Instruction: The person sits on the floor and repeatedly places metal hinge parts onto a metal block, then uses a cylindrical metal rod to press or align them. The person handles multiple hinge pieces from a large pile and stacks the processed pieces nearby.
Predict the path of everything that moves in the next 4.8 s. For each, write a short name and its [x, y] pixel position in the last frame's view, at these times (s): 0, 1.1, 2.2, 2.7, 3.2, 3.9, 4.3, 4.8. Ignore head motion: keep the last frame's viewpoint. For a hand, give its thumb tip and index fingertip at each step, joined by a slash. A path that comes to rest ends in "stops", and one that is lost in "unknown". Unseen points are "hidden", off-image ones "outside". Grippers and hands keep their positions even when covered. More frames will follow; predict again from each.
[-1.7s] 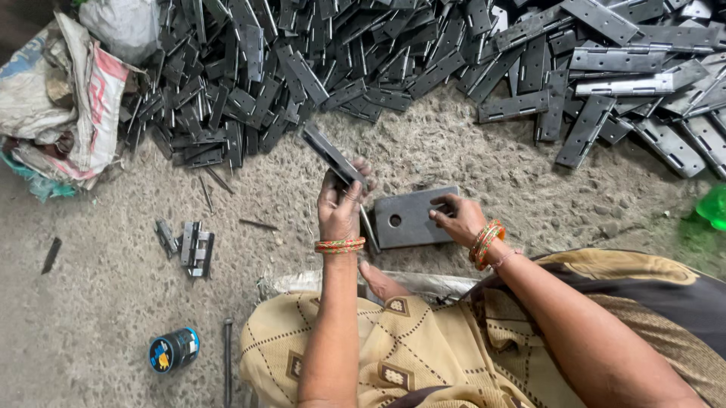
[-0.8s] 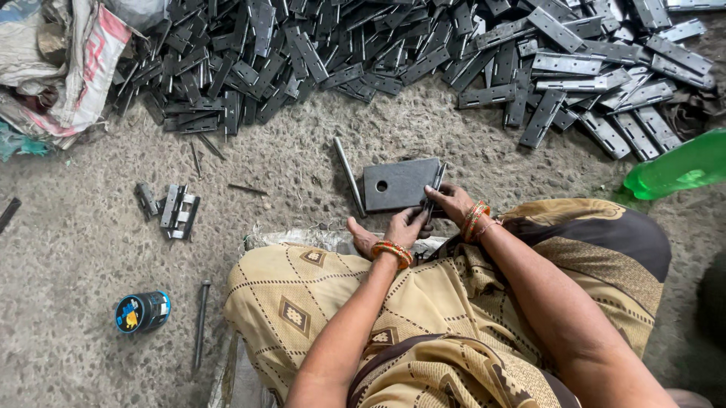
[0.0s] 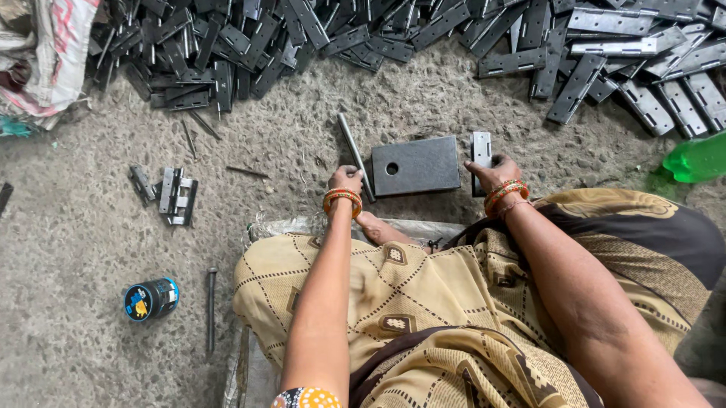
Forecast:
cylindrical metal rod: [355, 155] [358, 139] [415, 159] [410, 134] [394, 131] [407, 153] [416, 163] [394, 162]
steel butt hinge: [481, 161] [444, 143] [422, 157] [429, 158] [425, 159] [435, 159] [429, 161] [449, 160]
left hand: [361, 171]/[356, 170] [363, 169]/[367, 175] [413, 190]/[407, 197] [410, 170]/[410, 174] [405, 181]/[407, 181] [414, 186]/[408, 187] [418, 190]/[413, 201] [392, 190]/[392, 194]
right hand: [467, 164]/[495, 160] [446, 160]/[453, 136] [436, 163]/[440, 155] [439, 162]/[443, 156] [441, 164]/[442, 156] [443, 167]/[446, 162] [440, 172]/[449, 156] [463, 164]/[477, 160]

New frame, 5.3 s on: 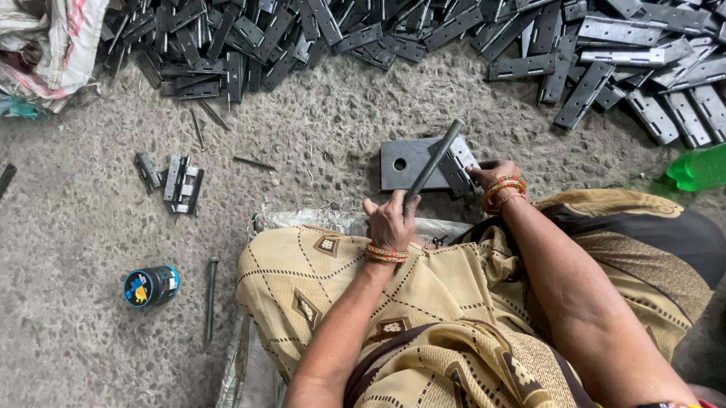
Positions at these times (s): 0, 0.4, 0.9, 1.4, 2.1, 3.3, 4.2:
cylindrical metal rod: [432, 163] [431, 167] [434, 164] [434, 171] [419, 182] [395, 116] [468, 122]
left hand: [416, 199]/[408, 203] [416, 197]/[408, 204] [416, 197]/[409, 194] [417, 201]/[409, 203] [410, 202]/[399, 206] [414, 175]/[401, 149] [448, 164]/[437, 142]
right hand: [468, 172]/[482, 172] [470, 171]/[484, 170] [469, 170]/[483, 169] [469, 172]/[481, 170] [468, 165]/[469, 163] [450, 157]/[457, 143] [450, 160]/[454, 150]

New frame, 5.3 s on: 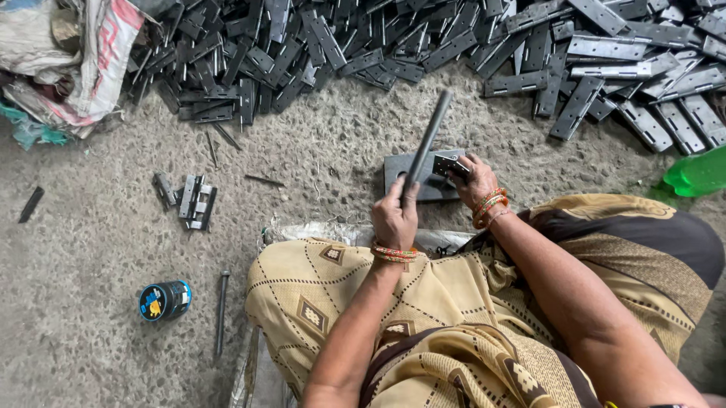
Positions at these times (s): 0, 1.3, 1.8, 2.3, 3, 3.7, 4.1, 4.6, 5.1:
cylindrical metal rod: [425, 144] [389, 159] [357, 168] [366, 162] stops
steel butt hinge: [451, 168] [456, 166] [481, 151] outside hidden hidden hidden hidden hidden
steel butt hinge: [360, 62] [360, 62] [360, 62] [360, 62] [360, 62] [360, 62] [360, 62] [372, 73] [388, 90]
left hand: [414, 181]/[405, 172] [386, 185]/[387, 187] [358, 189]/[356, 188] [366, 184]/[364, 187] [372, 194]/[371, 195] [362, 163]/[361, 160] [350, 84]/[349, 70] [364, 89]/[361, 75] [377, 108]/[375, 98]
right hand: [450, 174]/[454, 160] [455, 170]/[459, 159] [491, 149]/[489, 153] outside [659, 117]/[669, 96] [444, 158]/[445, 150] [442, 153]/[443, 145] [442, 153]/[443, 144] [444, 145]/[445, 136]

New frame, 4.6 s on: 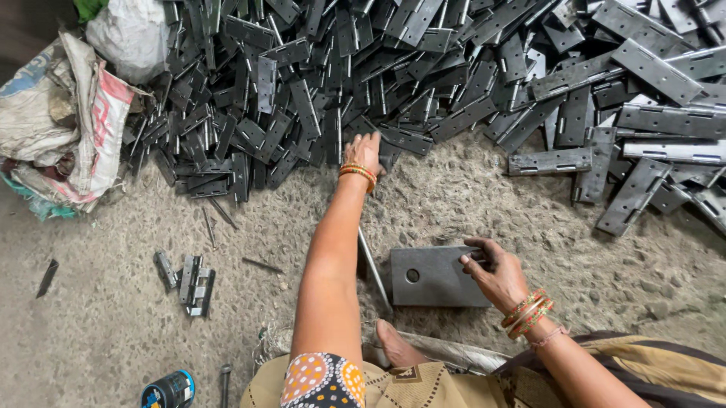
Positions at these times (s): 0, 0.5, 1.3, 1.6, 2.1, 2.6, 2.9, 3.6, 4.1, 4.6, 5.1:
steel butt hinge: [380, 153] [387, 199] [349, 210] [419, 252] [454, 264] [446, 274] [445, 268] [459, 268] [442, 277] [435, 276] [443, 283]
left hand: [377, 158]/[373, 142] [384, 197]/[381, 188] [356, 227]/[353, 225] [415, 270]/[406, 264] [454, 285]/[439, 284] [435, 281]/[437, 268] [433, 287]/[432, 279] [441, 288]/[438, 280] [436, 288]/[441, 272] [435, 281]/[437, 267] [445, 281]/[447, 272]
right hand: [462, 258]/[466, 242] [464, 254]/[468, 237] [464, 248]/[467, 234] [458, 249]/[463, 235] [438, 261]/[454, 256] [437, 270]/[445, 250] [446, 268]/[448, 252] [456, 249]/[468, 258] [454, 261]/[447, 258] [470, 248]/[458, 230] [502, 240]/[486, 216]

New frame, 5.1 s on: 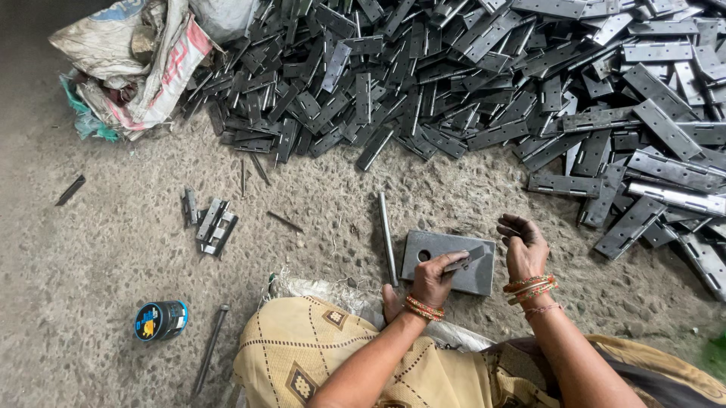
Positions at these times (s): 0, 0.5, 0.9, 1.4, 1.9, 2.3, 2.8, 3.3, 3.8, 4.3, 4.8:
steel butt hinge: [463, 261] [466, 257] [467, 257] [384, 218] [362, 244] [359, 235] [354, 234] [358, 230] stops
steel butt hinge: hidden hidden hidden hidden hidden hidden hidden hidden [381, 144] [391, 138] [409, 157]
left hand: [461, 264]/[466, 254] [459, 261]/[465, 250] [451, 261]/[461, 251] [381, 222]/[381, 220] [360, 240]/[354, 236] [364, 233]/[358, 223] [380, 226]/[376, 216] [388, 188]/[381, 179] [376, 163]/[362, 143] [388, 159]/[385, 153] [414, 180]/[411, 182]
right hand: [514, 242]/[505, 219] [513, 243]/[504, 218] [510, 245]/[501, 223] [520, 216]/[532, 195] [393, 282]/[394, 266] [386, 289]/[380, 285] [395, 287]/[382, 290] [395, 285]/[377, 295] [397, 306]/[391, 309] [492, 242]/[493, 229] [454, 272]/[458, 259]

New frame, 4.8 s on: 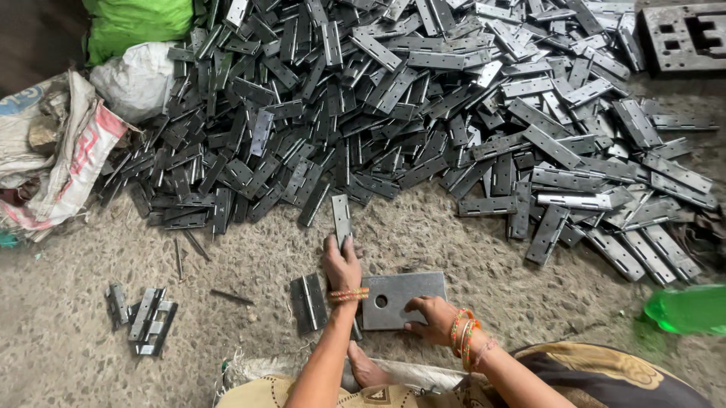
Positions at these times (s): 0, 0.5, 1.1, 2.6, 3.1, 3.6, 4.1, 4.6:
cylindrical metal rod: [353, 317] [353, 317] [353, 317] [353, 317] [353, 317] [353, 317] [344, 285] [333, 281]
steel butt hinge: [341, 222] [374, 252] [380, 264] [426, 310] [426, 309] [436, 297] [452, 277] [421, 280]
left hand: [351, 243]/[348, 245] [375, 273]/[366, 264] [380, 285]/[371, 279] [429, 329]/[419, 317] [417, 323]/[415, 320] [409, 308]/[408, 306] [363, 301]/[345, 296] [357, 304]/[345, 302]
right hand: [406, 326]/[407, 310] [412, 331]/[412, 315] [415, 335]/[416, 321] [426, 302]/[426, 304] [424, 305]/[425, 304] [432, 292]/[438, 289] [444, 281]/[457, 268] [427, 292]/[425, 274]

